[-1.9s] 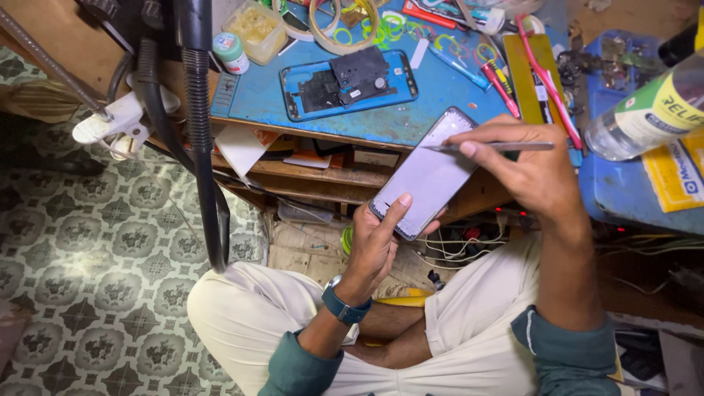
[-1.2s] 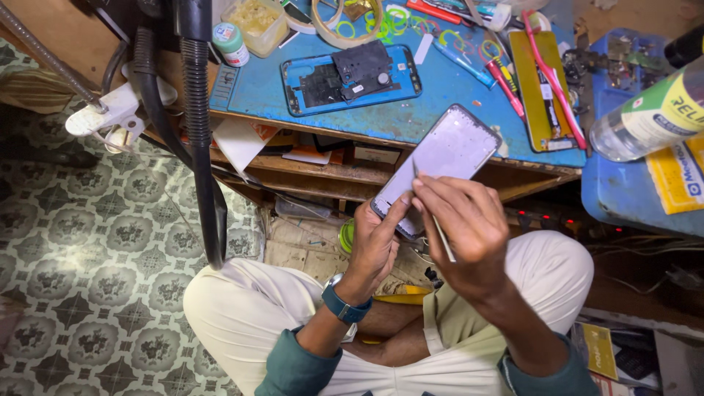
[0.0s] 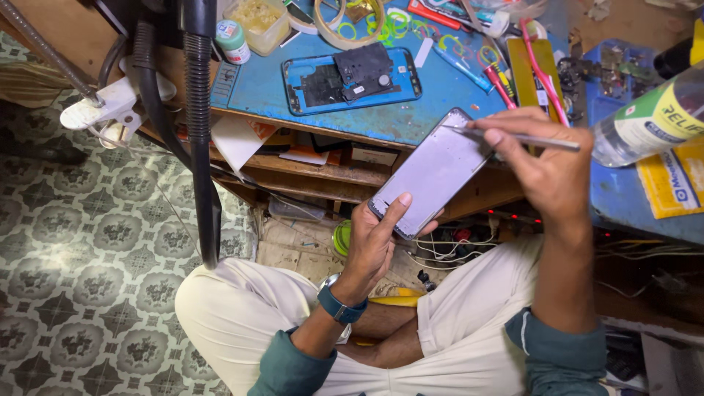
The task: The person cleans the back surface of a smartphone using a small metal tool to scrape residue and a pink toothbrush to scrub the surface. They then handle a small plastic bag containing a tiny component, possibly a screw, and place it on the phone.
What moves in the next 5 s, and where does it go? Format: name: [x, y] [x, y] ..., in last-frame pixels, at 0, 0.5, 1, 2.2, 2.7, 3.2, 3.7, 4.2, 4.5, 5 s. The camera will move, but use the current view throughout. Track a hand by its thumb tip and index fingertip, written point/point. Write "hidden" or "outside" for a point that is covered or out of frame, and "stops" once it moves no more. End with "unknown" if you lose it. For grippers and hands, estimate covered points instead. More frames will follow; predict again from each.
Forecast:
smartphone with exposed pale gray surface: [431, 174] [430, 174] [428, 176] [409, 184] [407, 183] stops
thin metal scraping tool: [512, 136] [503, 172] [516, 182] [494, 207] [486, 209] [484, 210] [483, 193] [478, 195] [475, 197] [471, 199]
left hand: [406, 196]/[420, 183] [405, 197]/[418, 186] [401, 196]/[415, 187] [388, 192]/[389, 192] [386, 187]/[380, 190] [385, 183]/[377, 186] [389, 187]/[378, 189] stops
right hand: [490, 132]/[485, 120] [491, 158]/[488, 142] [501, 163]/[497, 149] [481, 185]/[480, 172] [475, 185]/[473, 170] [473, 184]/[472, 170] [479, 186]/[468, 165] [476, 190]/[467, 163] [474, 192]/[465, 165] [464, 176]/[461, 155]

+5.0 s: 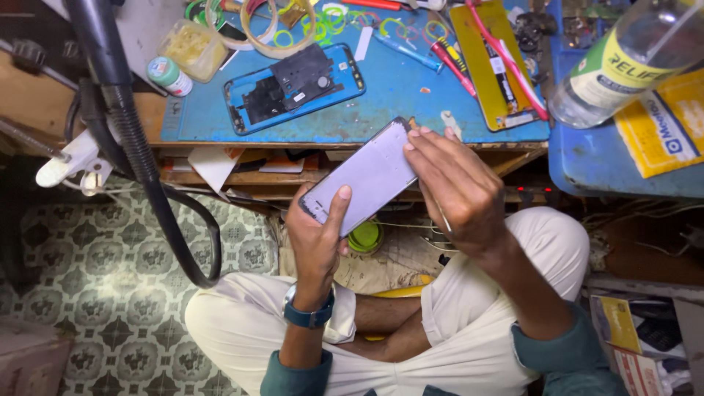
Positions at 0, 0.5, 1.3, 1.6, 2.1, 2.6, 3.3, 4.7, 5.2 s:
smartphone with exposed pale gray surface: [364, 177] [372, 176] [385, 179] [412, 188] [414, 170] [416, 174] [428, 167] [417, 176] [416, 181]
thin metal scraping tool: [429, 189] [400, 195] [437, 163] [408, 198] [377, 199] [379, 205] [375, 209] [382, 199] [417, 190]
left hand: [346, 188]/[339, 192] [356, 191]/[349, 201] [376, 208]/[374, 202] [396, 211]/[407, 194] [407, 209]/[421, 204] [410, 225]/[405, 184] [406, 232]/[404, 185] [414, 225]/[414, 196] [416, 221]/[417, 196]
right hand: [421, 164]/[410, 143] [392, 171]/[384, 150] [421, 150]/[410, 130] [401, 181]/[393, 155] [379, 194]/[365, 173] [380, 195]/[363, 175] [376, 196]/[354, 176] [384, 191]/[363, 172] [415, 182]/[405, 157]

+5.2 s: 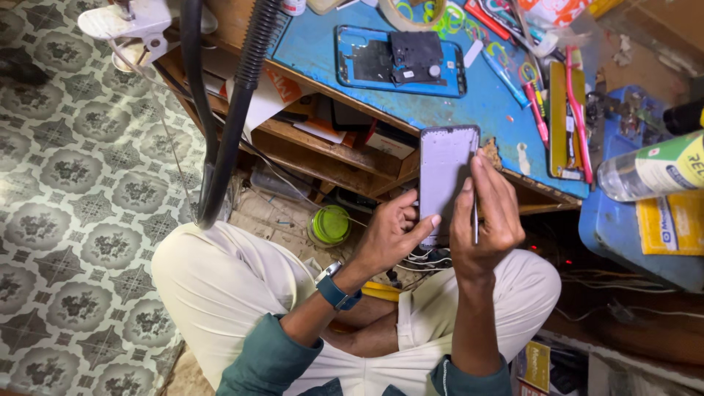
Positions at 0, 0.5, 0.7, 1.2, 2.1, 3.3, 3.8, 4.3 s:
smartphone with exposed pale gray surface: [448, 186] [448, 185] [445, 184] [449, 185] [442, 178] [440, 181] [432, 178] [438, 183]
thin metal scraping tool: [474, 190] [468, 188] [474, 187] [484, 206] [482, 196] [476, 191] [506, 192] [469, 226]
left hand: [437, 220]/[440, 199] [435, 222]/[440, 200] [436, 221]/[438, 201] [440, 221]/[442, 199] [406, 207]/[447, 203] [399, 204]/[452, 224] [384, 196]/[439, 220] [396, 210]/[442, 205]
right hand: [472, 184]/[479, 159] [466, 181]/[469, 156] [468, 180]/[470, 156] [482, 191]/[482, 165] [480, 184]/[483, 162] [475, 181]/[473, 156] [499, 178]/[493, 157] [466, 216]/[472, 187]

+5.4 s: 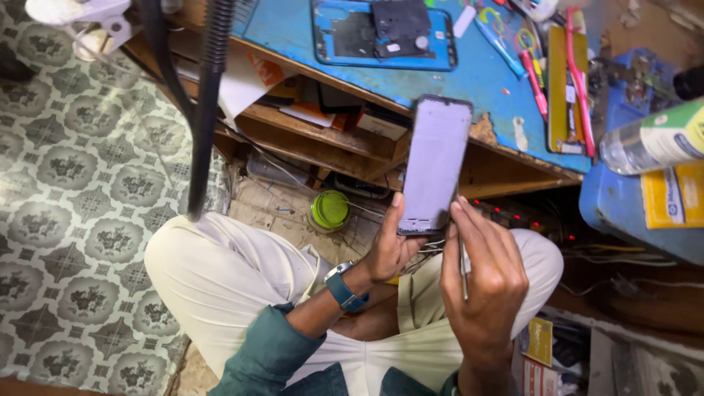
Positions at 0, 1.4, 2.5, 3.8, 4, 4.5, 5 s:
smartphone with exposed pale gray surface: [435, 166] [435, 167] [404, 126] [401, 110] [397, 110] [400, 113] [392, 138]
thin metal scraping tool: [460, 244] [563, 170] [510, 170] [488, 136] [466, 117] [518, 164] [517, 180]
left hand: [393, 197]/[437, 190] [475, 195]/[447, 115] [430, 138]/[407, 101] [430, 125]/[415, 105] [427, 129]/[412, 106] [426, 131]/[407, 109] [417, 149]/[374, 90]
right hand: [455, 232]/[458, 205] [552, 149]/[565, 124] [494, 163]/[496, 144] [486, 154]/[473, 122] [469, 137]/[451, 107] [507, 171]/[498, 134] [509, 163]/[513, 140]

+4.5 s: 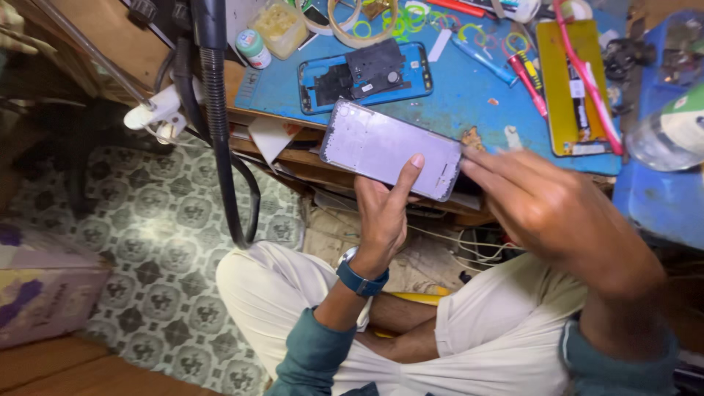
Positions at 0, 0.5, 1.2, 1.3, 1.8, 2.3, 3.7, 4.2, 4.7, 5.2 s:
smartphone with exposed pale gray surface: [393, 151] [380, 176] [385, 181] stops
thin metal scraping tool: [497, 189] [508, 205] [461, 220] [462, 221] [455, 219] [447, 210] [413, 205] [463, 192] [450, 212] [452, 215]
left hand: [417, 164]/[403, 145] [400, 184]/[363, 136] [409, 180]/[370, 147] [410, 178]/[374, 146] [408, 182]/[382, 149] [406, 183]/[382, 151] [408, 188]/[389, 157] [405, 185]/[383, 153] stops
right hand: [491, 197]/[468, 163] [499, 188]/[497, 165] [457, 202]/[453, 183] [458, 204]/[454, 185] [453, 199]/[443, 178] [446, 188]/[431, 166] [408, 186]/[401, 160] [443, 172]/[435, 150] [447, 195]/[434, 172] [448, 193]/[438, 172]

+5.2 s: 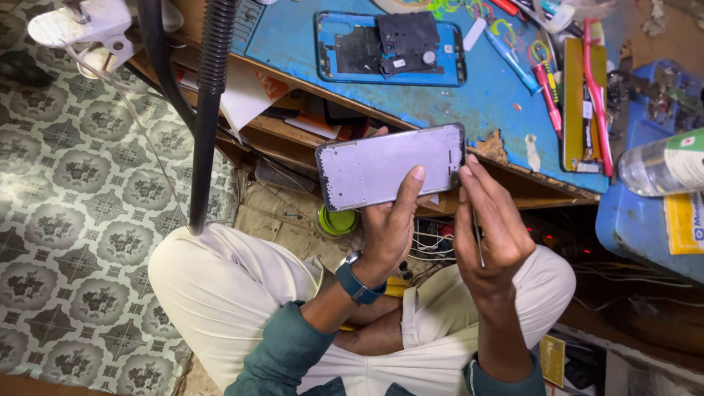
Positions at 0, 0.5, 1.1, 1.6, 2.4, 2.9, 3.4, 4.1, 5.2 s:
smartphone with exposed pale gray surface: [392, 167] [391, 168] [394, 170] [392, 168] [420, 192] [461, 205] [436, 182] stops
thin metal scraping tool: [473, 213] [470, 205] [448, 199] [505, 190] [518, 204] [534, 139] [479, 191] [477, 193] [474, 198]
left hand: [417, 175]/[385, 133] [416, 175]/[387, 134] [421, 175]/[392, 135] [418, 174]/[388, 134] [455, 218]/[428, 161] [419, 184]/[506, 194] [393, 184]/[439, 174] stops
right hand: [466, 189]/[466, 166] [468, 184]/[463, 160] [442, 176]/[445, 148] [490, 169]/[490, 146] [510, 187]/[514, 163] [507, 134]/[504, 110] [476, 177]/[479, 158] [471, 175]/[475, 156] [471, 177]/[474, 157]

